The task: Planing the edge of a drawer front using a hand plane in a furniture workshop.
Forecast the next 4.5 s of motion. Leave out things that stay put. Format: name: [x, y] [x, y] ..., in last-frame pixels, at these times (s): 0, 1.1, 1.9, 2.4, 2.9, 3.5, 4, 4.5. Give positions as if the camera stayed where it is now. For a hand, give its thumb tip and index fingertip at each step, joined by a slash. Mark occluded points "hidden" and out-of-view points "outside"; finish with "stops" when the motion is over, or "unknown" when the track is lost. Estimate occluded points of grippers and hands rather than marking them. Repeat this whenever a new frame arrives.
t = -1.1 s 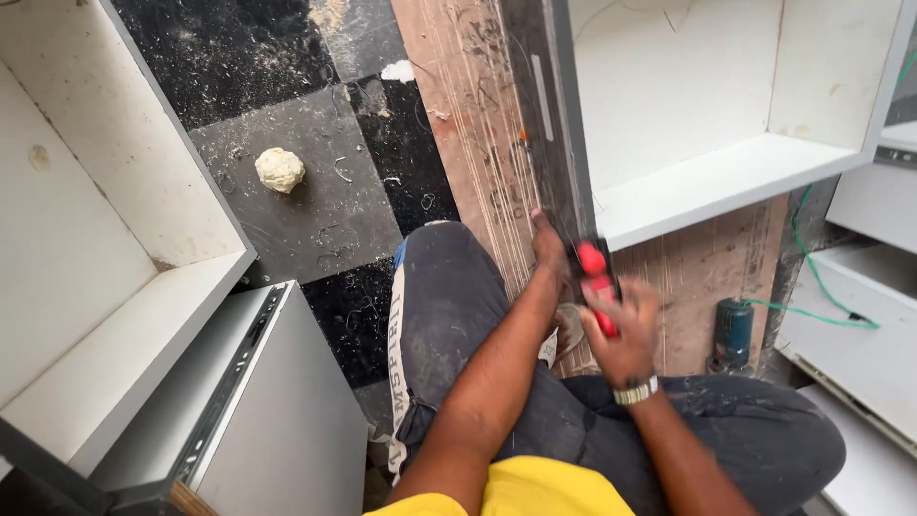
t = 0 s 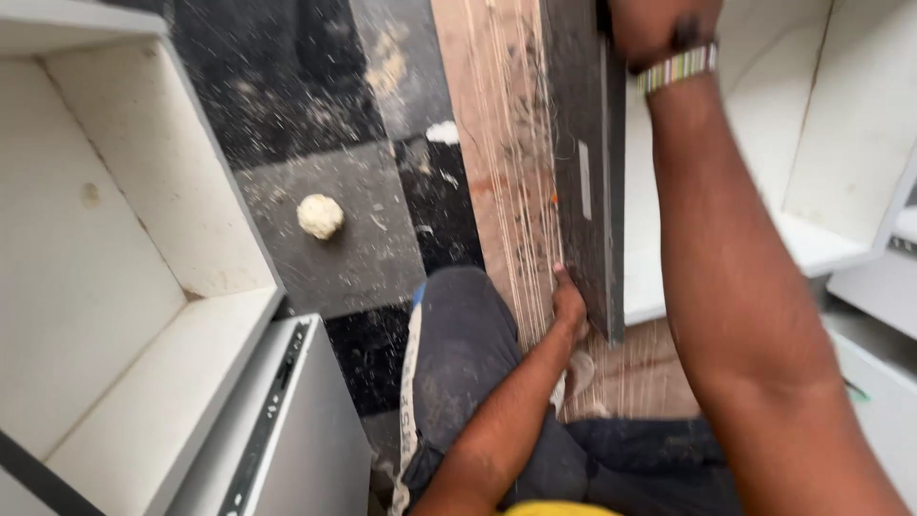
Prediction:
red and black hand plane: [605, 14] [618, 301] [607, 309] [610, 110] [610, 286] [602, 159] [607, 178] hidden
right hand: [611, 12]/[628, 12] [602, 330]/[612, 308] [590, 334]/[601, 313] [589, 161]/[602, 142] [589, 319]/[601, 299] [579, 204]/[595, 182] [585, 200]/[600, 182] unknown

